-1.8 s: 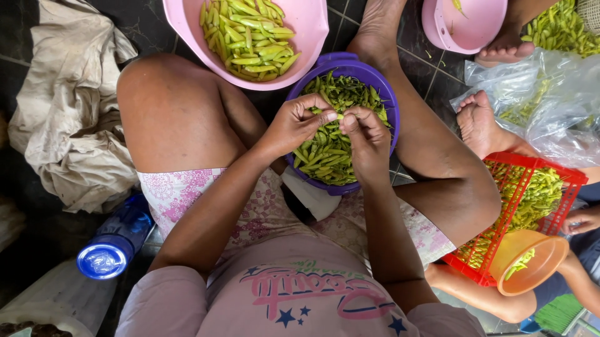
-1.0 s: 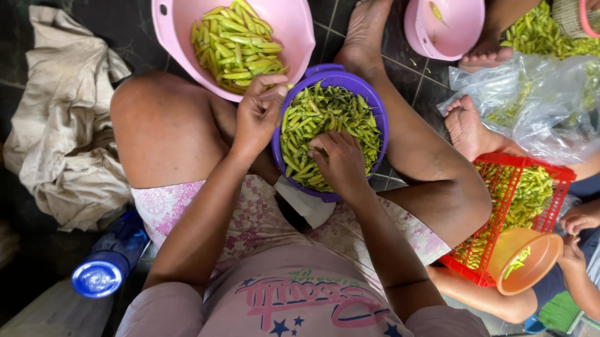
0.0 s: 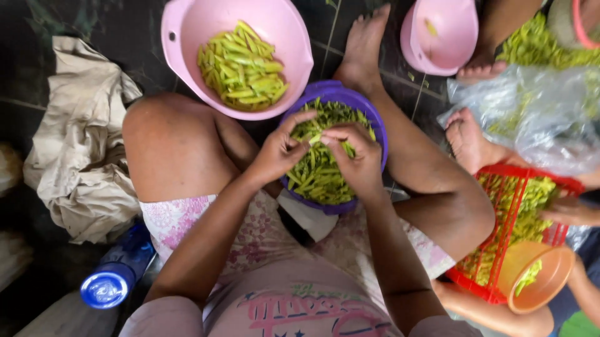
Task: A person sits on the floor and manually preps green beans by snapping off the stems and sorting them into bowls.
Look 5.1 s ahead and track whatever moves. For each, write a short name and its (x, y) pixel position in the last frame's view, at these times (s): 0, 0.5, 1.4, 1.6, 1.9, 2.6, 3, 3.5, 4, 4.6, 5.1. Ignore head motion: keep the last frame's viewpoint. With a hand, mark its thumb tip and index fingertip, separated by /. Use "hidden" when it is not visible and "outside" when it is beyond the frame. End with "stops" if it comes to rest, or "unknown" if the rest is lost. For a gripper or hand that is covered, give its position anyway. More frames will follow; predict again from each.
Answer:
small green pod: hidden hidden hidden hidden hidden (308, 120) (338, 132) (319, 148) (319, 148) (280, 104) hidden
left hand: (313, 141)/(317, 103) (310, 143)/(311, 133) (265, 101)/(255, 65) (273, 105)/(259, 66) (307, 135)/(313, 115) (299, 153)/(303, 142) (305, 139)/(313, 130) (311, 146)/(315, 140) (310, 147)/(315, 141) (280, 108)/(281, 101) (276, 107)/(280, 101)
right hand: (325, 137)/(325, 132) (318, 138)/(315, 138) (318, 121)/(319, 112) (334, 129)/(335, 116) (335, 133)/(336, 125) (306, 116)/(306, 107) (343, 132)/(345, 124) (329, 149)/(328, 143) (325, 151)/(321, 145) (296, 113)/(302, 105) (331, 112)/(333, 108)

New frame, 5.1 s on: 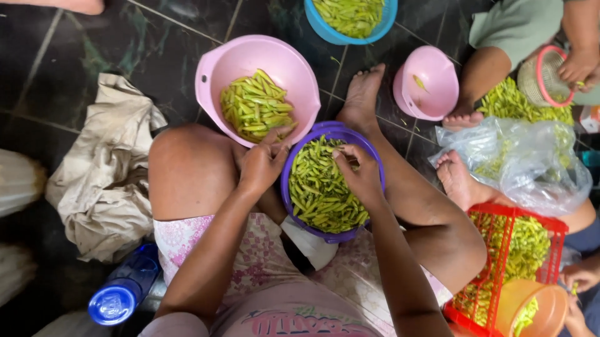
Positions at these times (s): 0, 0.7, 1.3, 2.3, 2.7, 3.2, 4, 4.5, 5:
small green pod: hidden hidden (354, 182) (317, 167) (320, 178) (323, 195) (311, 165) hidden hidden
small green pod: hidden hidden hidden hidden hidden hidden hidden (372, 171) (325, 173)
left hand: (288, 145)/(292, 140) (281, 141)/(281, 116) (286, 151)/(294, 136) (308, 173)/(315, 165) (312, 178)/(316, 172) (314, 191)/(322, 190) (304, 168)/(313, 160) (274, 143)/(270, 113) (318, 177)/(325, 168)
right hand: (336, 152)/(337, 149) (317, 163)/(310, 153) (355, 183)/(350, 176) (325, 165)/(323, 158) (325, 175)/(325, 171) (331, 192)/(327, 194) (369, 170)/(372, 161) (380, 167)/(388, 160) (337, 173)/(336, 167)

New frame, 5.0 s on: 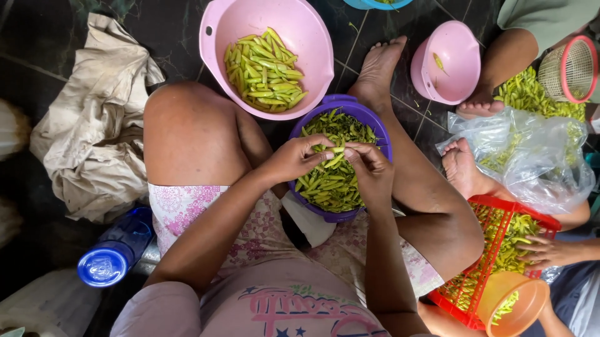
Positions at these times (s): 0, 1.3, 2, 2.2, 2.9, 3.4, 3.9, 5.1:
small green pod: hidden hidden hidden hidden hidden hidden (343, 144) (313, 116)
left hand: (328, 153)/(336, 144) (325, 152)/(330, 151) (325, 153)/(332, 139) (323, 146)/(328, 139) (318, 135)/(324, 136) (304, 129)/(321, 129) (321, 146)/(329, 139) (307, 124)/(313, 112)
right hand: (347, 151)/(347, 144) (349, 148)/(350, 144) (352, 151)/(352, 151) (371, 151)/(371, 151) (371, 124)/(369, 108) (329, 148)/(320, 137) (355, 142)/(357, 134) (333, 150)/(330, 137)

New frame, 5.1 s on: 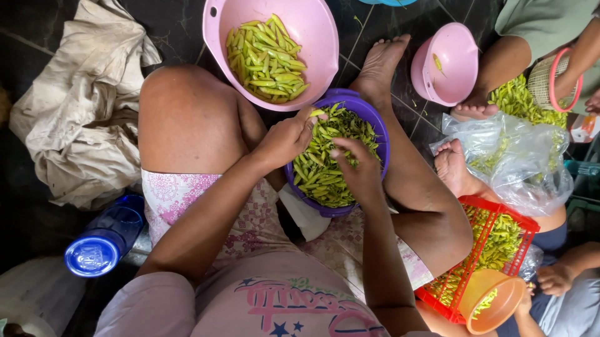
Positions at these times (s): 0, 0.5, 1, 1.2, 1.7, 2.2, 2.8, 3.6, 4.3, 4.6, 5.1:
small green pod: hidden hidden (331, 139) (343, 142) (346, 150) (338, 152) (340, 151) (327, 149) hidden hidden hidden
small green pod: hidden hidden hidden hidden hidden hidden hidden hidden (339, 143) (382, 74) hidden
left hand: (311, 122)/(316, 110) (308, 116)/(311, 110) (289, 102)/(288, 69) (304, 119)/(312, 84) (329, 140)/(347, 115) (333, 158)/(350, 131) (322, 156)/(331, 141) (325, 148)/(330, 138) (324, 147)/(327, 131) (318, 133)/(329, 136) (317, 137)/(328, 141)
right hand: (335, 149)/(333, 136) (316, 132)/(317, 119) (330, 135)/(326, 129) (354, 143)/(356, 134) (355, 153)/(358, 148) (351, 155)/(350, 147) (362, 154)/(357, 150) (367, 149)/(361, 145) (355, 150)/(353, 141) (416, 127)/(427, 103) (373, 151)/(374, 144)

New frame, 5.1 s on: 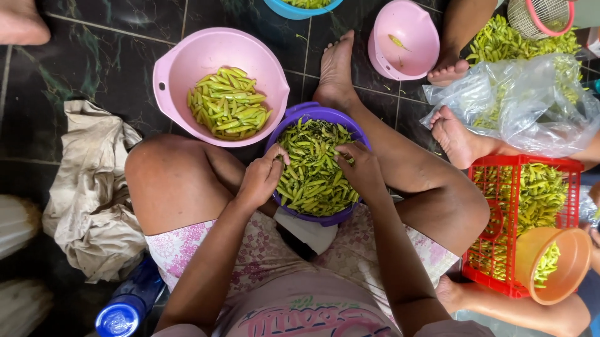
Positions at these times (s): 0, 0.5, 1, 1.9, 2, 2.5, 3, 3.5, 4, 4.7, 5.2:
small green pod: hidden (297, 163) (298, 166) (283, 156) (285, 157) hidden hidden hidden hidden hidden hidden
small green pod: hidden hidden hidden (341, 131) (323, 146) (290, 158) (279, 153) (276, 151) (269, 145) hidden hidden
small green pod: hidden hidden hidden hidden hidden hidden hidden hidden (348, 143) (314, 162) (307, 167)
left hand: (275, 162)/(287, 161) (293, 169)/(299, 160) (296, 171)/(302, 159) (281, 161)/(290, 159) (282, 161)/(292, 158) (285, 162)/(290, 147) (274, 155)/(281, 148) (271, 155)/(277, 148) (267, 151)/(271, 143) (293, 167)/(295, 136) (301, 168)/(306, 161)
right hand: (338, 154)/(338, 147) (308, 163)/(307, 157) (306, 167)/(303, 166) (344, 142)/(347, 138) (332, 155)/(332, 150) (298, 159)/(300, 162) (351, 147)/(343, 136) (336, 149)/(342, 139) (347, 147)/(346, 134) (324, 163)/(320, 154) (316, 167)/(313, 165)

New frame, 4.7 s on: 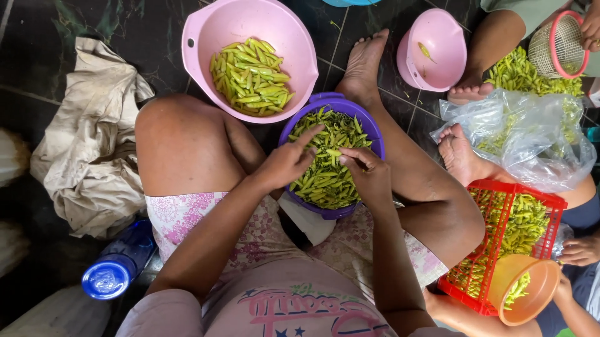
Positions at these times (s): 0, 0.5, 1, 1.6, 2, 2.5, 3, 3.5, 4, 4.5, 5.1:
small green pod: (334, 153) (325, 157) (326, 159) (294, 115) hidden hidden hidden hidden hidden hidden hidden
small green pod: hidden hidden hidden hidden hidden (326, 146) (321, 158) (294, 123) hidden hidden hidden
small green pod: hidden hidden hidden hidden hidden hidden hidden hidden hidden (338, 143) (310, 156)
left hand: (312, 154)/(320, 123) (319, 156)/(323, 150) (316, 156)/(322, 150) (288, 119)/(293, 113) (252, 107)/(235, 71) (318, 153)/(327, 131) (316, 156)/(323, 139) (286, 127)/(300, 113) (270, 118)/(263, 75) (296, 127)/(280, 78) (312, 157)/(314, 115)
right hand: (344, 156)/(342, 146) (336, 159)/(333, 156) (339, 160)/(334, 159) (358, 123)/(356, 119) (357, 141)/(356, 129) (339, 146)/(342, 140) (327, 159)/(326, 158) (344, 133)/(344, 119) (329, 141)/(322, 127) (347, 139)/(342, 129) (315, 153)/(313, 150)

